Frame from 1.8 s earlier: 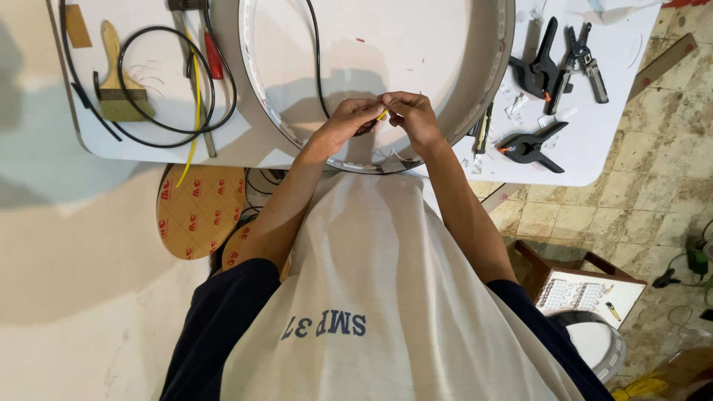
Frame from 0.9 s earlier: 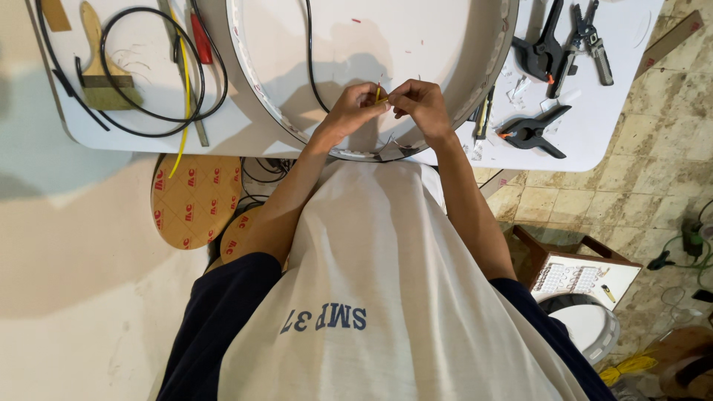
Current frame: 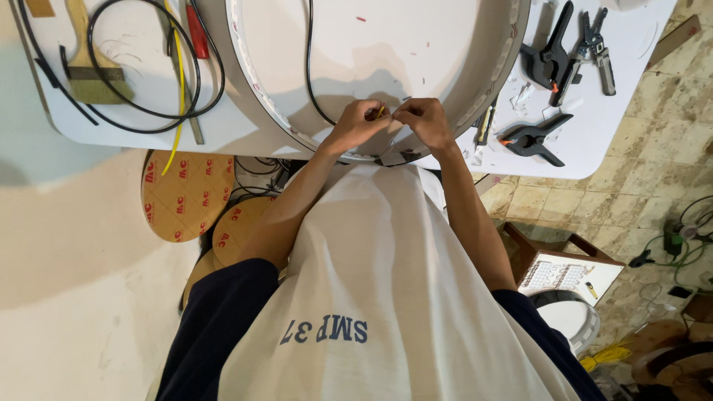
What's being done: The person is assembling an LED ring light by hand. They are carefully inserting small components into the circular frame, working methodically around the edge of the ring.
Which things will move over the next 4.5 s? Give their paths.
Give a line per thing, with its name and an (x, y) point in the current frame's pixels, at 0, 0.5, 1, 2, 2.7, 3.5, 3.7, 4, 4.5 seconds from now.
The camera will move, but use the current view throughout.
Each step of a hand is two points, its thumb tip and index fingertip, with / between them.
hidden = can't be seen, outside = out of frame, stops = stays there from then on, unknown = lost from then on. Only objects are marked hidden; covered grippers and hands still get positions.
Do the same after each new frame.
left hand: (397, 116)/(385, 124) (385, 134)/(375, 135) (385, 136)/(381, 137) (393, 138)/(382, 137) stops
right hand: (396, 112)/(393, 116) (401, 125)/(396, 119) (402, 131)/(396, 123) (400, 135)/(395, 128) (402, 139)/(400, 136) (399, 140)/(394, 137) (400, 139)/(396, 135) (400, 140)/(400, 136) (394, 138)/(393, 134)

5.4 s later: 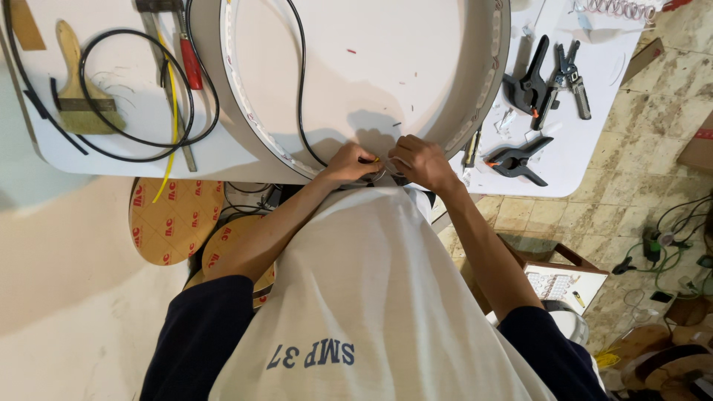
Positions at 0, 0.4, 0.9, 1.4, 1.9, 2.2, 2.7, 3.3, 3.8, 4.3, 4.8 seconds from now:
right hand: (392, 159)/(397, 159) (390, 165)/(397, 166) (388, 165)/(397, 167) (384, 163)/(393, 166) (384, 159)/(386, 167) (395, 152)/(402, 159) (389, 165)/(393, 164) (394, 141)/(401, 158) (389, 166)/(390, 160) (384, 159)/(398, 169) (397, 164)/(395, 159)

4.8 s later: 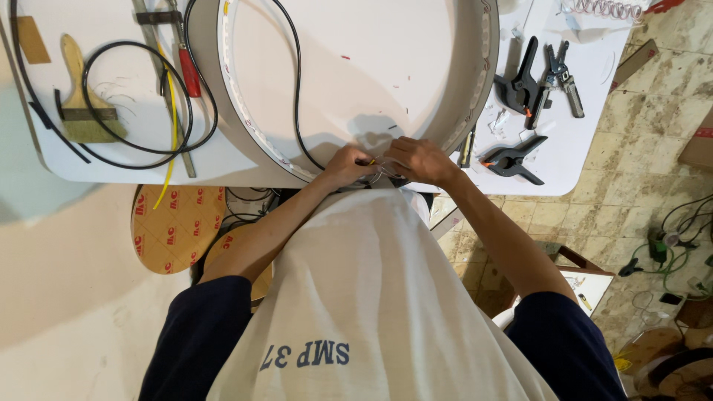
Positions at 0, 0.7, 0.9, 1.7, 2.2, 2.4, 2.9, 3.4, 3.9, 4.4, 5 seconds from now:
right hand: (392, 165)/(390, 160) (383, 161)/(385, 165) (385, 162)/(396, 171) (384, 162)/(387, 164) (394, 150)/(394, 150) (391, 162)/(389, 159) (412, 145)/(408, 143) (401, 165)/(395, 164) (391, 162)/(390, 159) (392, 165)/(391, 160) (398, 161)/(395, 157)

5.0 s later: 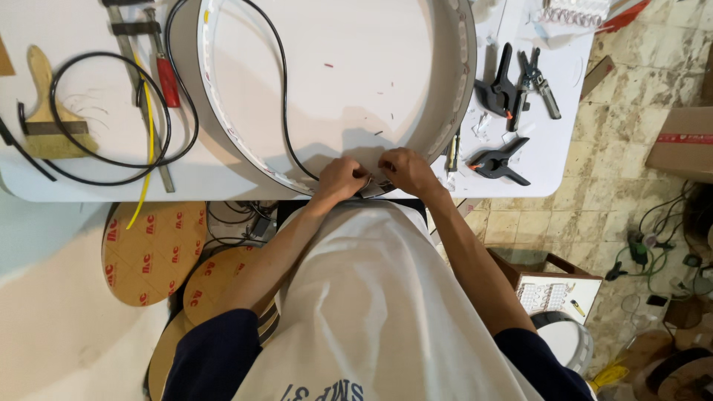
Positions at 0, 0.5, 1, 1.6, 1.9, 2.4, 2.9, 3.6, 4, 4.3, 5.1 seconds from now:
grey circular ring light frame with LED strip: (336, 78) (336, 78) (336, 78) (336, 78) (338, 79) (319, 83) stops
thin white lead wires: (370, 182) (370, 181) (369, 183) (371, 181) (370, 180) (383, 173) stops
left hand: (371, 180)/(362, 173) (371, 173)/(366, 176) (375, 179)/(368, 180) (376, 176)/(368, 176) (374, 178)/(367, 174) (387, 168)/(378, 166) (387, 166)/(382, 164) (378, 169)/(378, 164) stops
right hand: (384, 170)/(382, 166) (376, 174)/(377, 167) (375, 173)/(376, 174) (385, 156)/(380, 145) (422, 169)/(446, 150) (429, 140)/(432, 119) (389, 167)/(391, 163) (380, 158)/(380, 157) (384, 160)/(383, 158) stops

